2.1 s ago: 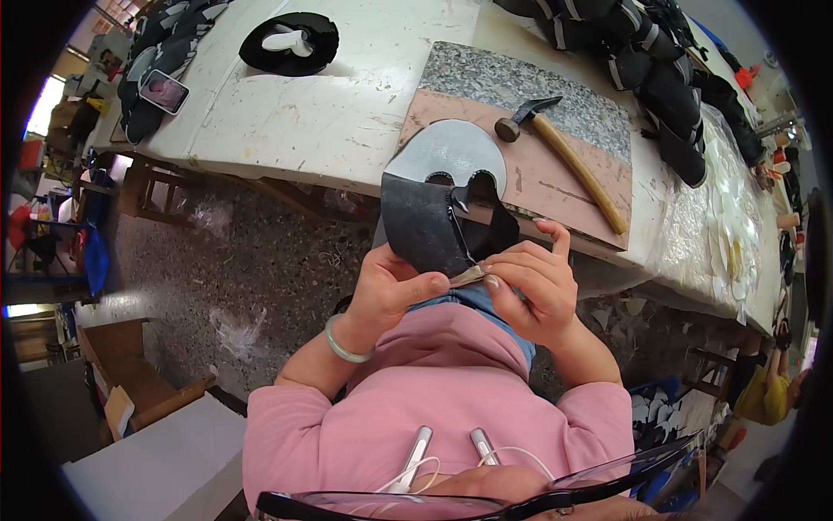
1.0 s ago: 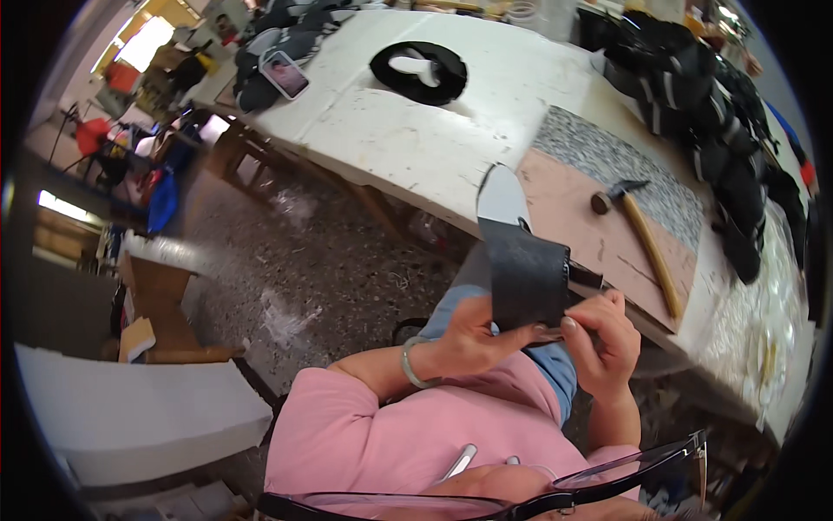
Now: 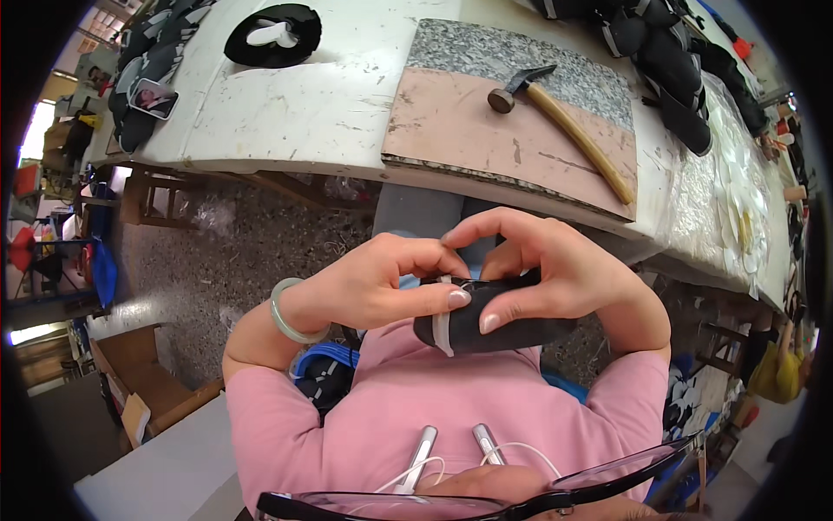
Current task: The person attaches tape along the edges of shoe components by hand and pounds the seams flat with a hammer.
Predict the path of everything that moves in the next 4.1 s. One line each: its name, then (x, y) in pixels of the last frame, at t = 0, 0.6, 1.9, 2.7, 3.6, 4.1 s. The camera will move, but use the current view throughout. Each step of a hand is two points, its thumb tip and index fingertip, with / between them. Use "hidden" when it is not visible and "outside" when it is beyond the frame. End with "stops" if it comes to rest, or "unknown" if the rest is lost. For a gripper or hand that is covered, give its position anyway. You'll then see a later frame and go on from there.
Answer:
black and grey shoe upper: (482, 315) (465, 282) (455, 218) (473, 192) (467, 195) (464, 196)
left hand: (457, 315)/(463, 290) (470, 274)/(470, 270) (454, 190)/(459, 193) (458, 167)/(460, 157) (430, 178)/(451, 162) (436, 175)/(452, 159)
right hand: (486, 324)/(461, 250) (491, 257)/(494, 255) (497, 201)/(495, 213) (513, 172)/(504, 153) (514, 193)/(491, 174) (515, 195)/(501, 183)

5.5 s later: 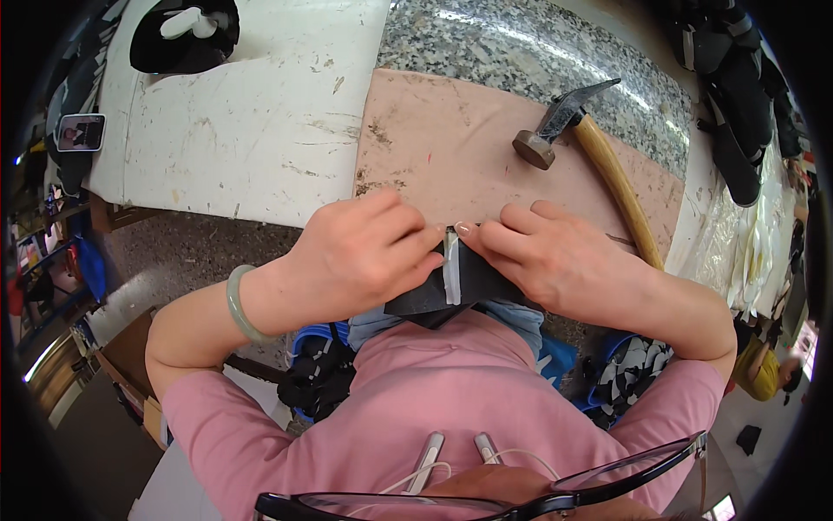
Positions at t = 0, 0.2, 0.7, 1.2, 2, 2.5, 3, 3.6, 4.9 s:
black and grey shoe upper: (458, 280) (455, 278) (444, 272) (456, 272) (469, 280) (465, 277) (457, 275) (447, 278) (447, 328)
wooden-handled hammer: (604, 159) (604, 159) (604, 159) (604, 159) (578, 251) (569, 245) (551, 242) (531, 251) (596, 228)
left hand: (416, 261)/(432, 235) (415, 258)/(421, 227) (396, 240)/(435, 216) (380, 260)/(436, 227) (391, 255)/(436, 219) (389, 252)/(430, 222) (389, 249)/(414, 226) (397, 254)/(398, 235) (351, 389)/(344, 341)
right hand: (510, 275)/(488, 244) (505, 275)/(494, 250) (509, 276)/(501, 253) (521, 267)/(494, 234) (563, 267)/(524, 211) (552, 256)/(506, 204) (539, 257)/(485, 204) (523, 263)/(468, 208) (518, 297)/(497, 303)

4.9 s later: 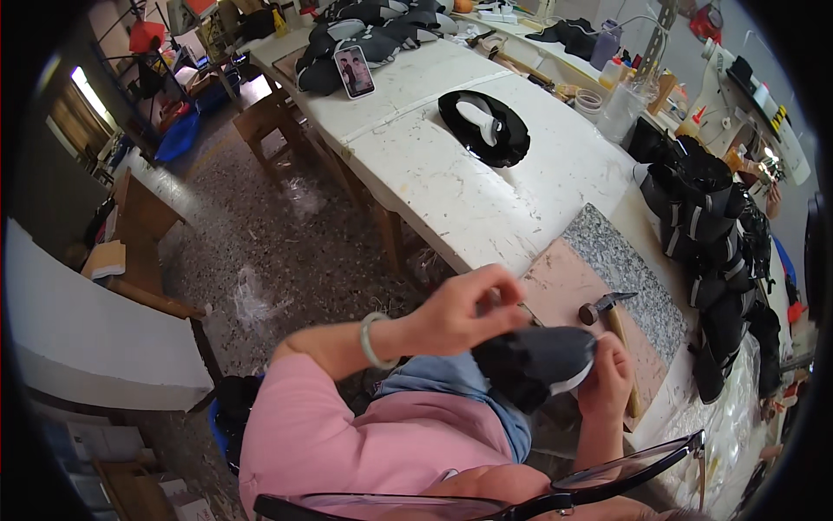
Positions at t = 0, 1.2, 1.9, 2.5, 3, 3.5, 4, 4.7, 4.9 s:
black and grey shoe upper: (536, 362) (476, 345) (477, 350) (458, 332) (462, 337) (526, 239) (624, 181) stops
black and grey shoe upper: (483, 128) (483, 128) (483, 128) (483, 128) (483, 128) (483, 128) (483, 128) (510, 269) (442, 267)
left hand: (520, 326)/(521, 310) (470, 336)/(485, 312) (474, 349)/(487, 323) (453, 310)/(466, 291) (457, 318)/(466, 293) (438, 299)/(446, 269) (528, 167)/(506, 143) (482, 331)/(510, 311) (431, 347)/(472, 319)
right hand: (588, 346)/(573, 352) (501, 376)/(501, 366) (497, 393)/(498, 378) (502, 334)/(486, 330) (504, 330)/(490, 324) (599, 223)/(587, 218) (645, 241)/(644, 238) (543, 252)/(526, 245) (476, 315)/(484, 271)

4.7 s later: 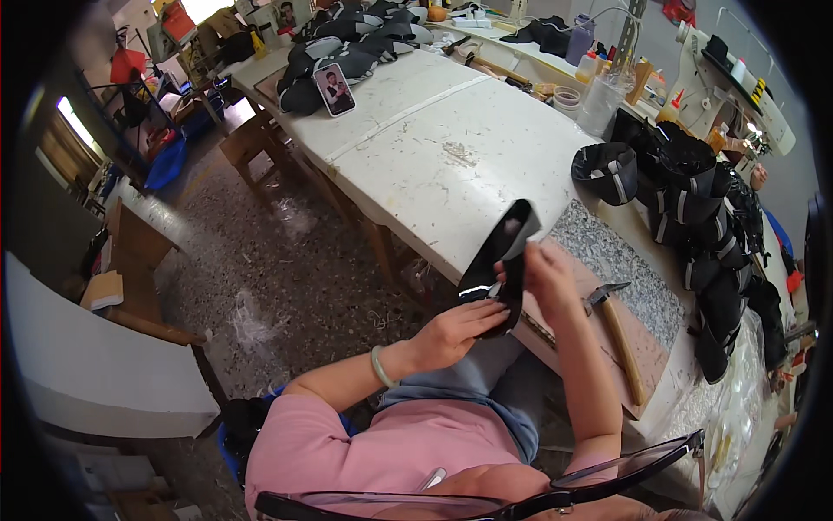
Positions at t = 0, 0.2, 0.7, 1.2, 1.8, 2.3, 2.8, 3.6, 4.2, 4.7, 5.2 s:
black and grey shoe upper: (500, 270) (432, 274) (389, 282) (417, 297) (419, 323) (432, 377) (464, 338) (450, 360) (446, 361) stops
left hand: (477, 333)/(503, 311) (428, 352)/(466, 322) (405, 324)/(410, 280) (436, 348)/(443, 309) (423, 331)/(433, 305) (418, 386)/(423, 365) (441, 356)/(443, 355) (417, 352)/(417, 353) (412, 363)/(412, 360) (412, 356)/(411, 357) (408, 368)/(406, 363)
right hand: (530, 250)/(514, 245) (470, 318)/(474, 274) (461, 354)/(475, 296) (454, 345)/(461, 331) (456, 353)/(463, 344) (423, 388)/(436, 365) (456, 355)/(451, 354) (433, 368)/(432, 364) (425, 373)/(424, 368) (426, 367)/(428, 358) (424, 370)/(424, 361)

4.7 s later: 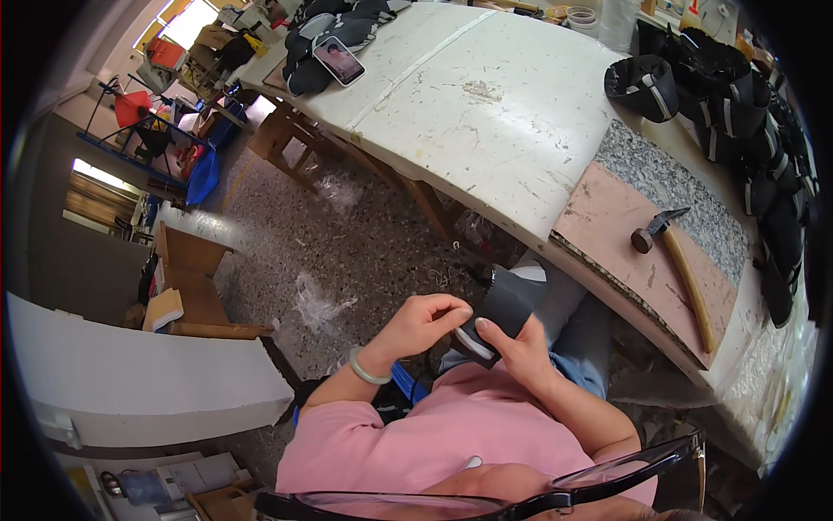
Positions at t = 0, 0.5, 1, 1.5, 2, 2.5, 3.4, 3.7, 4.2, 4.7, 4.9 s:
black and grey shoe upper: (500, 313) (497, 315) (498, 307) (502, 308) (489, 372) (506, 370) (513, 385) (515, 385) (517, 372) (507, 372) (503, 382)
left hand: (464, 313)/(465, 313) (461, 327)/(459, 321) (463, 300)/(460, 301) (467, 288)/(476, 295) (503, 349)/(499, 342) (519, 354)/(526, 343) (522, 371)/(517, 359) (523, 371)/(519, 359) (526, 363)/(526, 347) (520, 345)/(522, 356) (518, 354)/(513, 366)
right hand: (480, 324)/(482, 313) (478, 327)/(478, 317) (478, 320)/(477, 311) (492, 314)/(489, 306) (503, 364)/(510, 346) (540, 353)/(547, 353) (547, 372)/(552, 367) (548, 367)/(550, 365) (543, 355)/(544, 337) (544, 361)/(542, 348) (533, 382)/(533, 357)

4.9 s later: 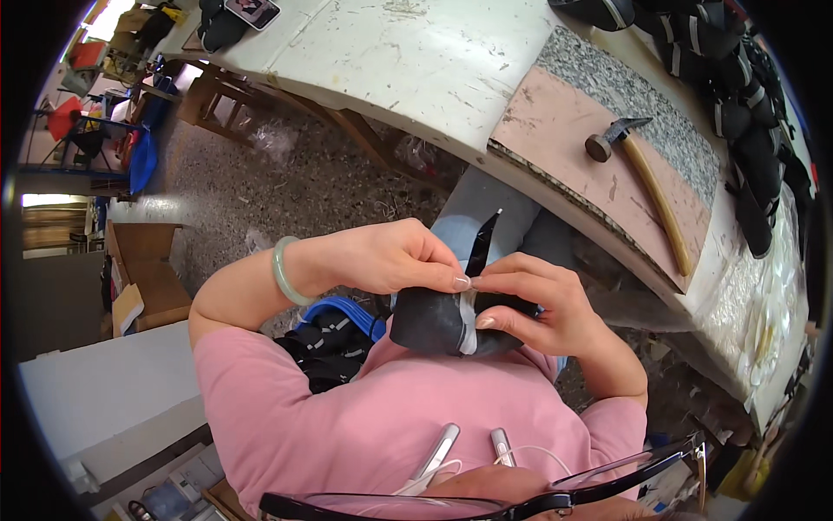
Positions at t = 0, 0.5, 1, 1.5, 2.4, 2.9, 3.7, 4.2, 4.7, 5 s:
black and grey shoe upper: (450, 319) (440, 327) (434, 330) (438, 333) (429, 337) (425, 336) (430, 331) (441, 330) (456, 339) (460, 336)
left hand: (463, 285)/(461, 299) (456, 294)/(461, 308) (444, 311)/(453, 312) (431, 311)/(435, 310) (440, 317)/(443, 319) (440, 324)/(439, 326) (446, 310)/(443, 310) (460, 310)/(456, 307) (464, 322)/(465, 317) (463, 321)/(470, 316)
right hand: (484, 316)/(480, 287) (481, 335)/(479, 306) (489, 344)/(479, 302) (474, 316)/(464, 316) (466, 324)/(462, 329) (480, 314)/(465, 318) (482, 316)/(473, 320) (488, 310)/(482, 310) (510, 340)/(507, 330) (503, 335)/(496, 331)

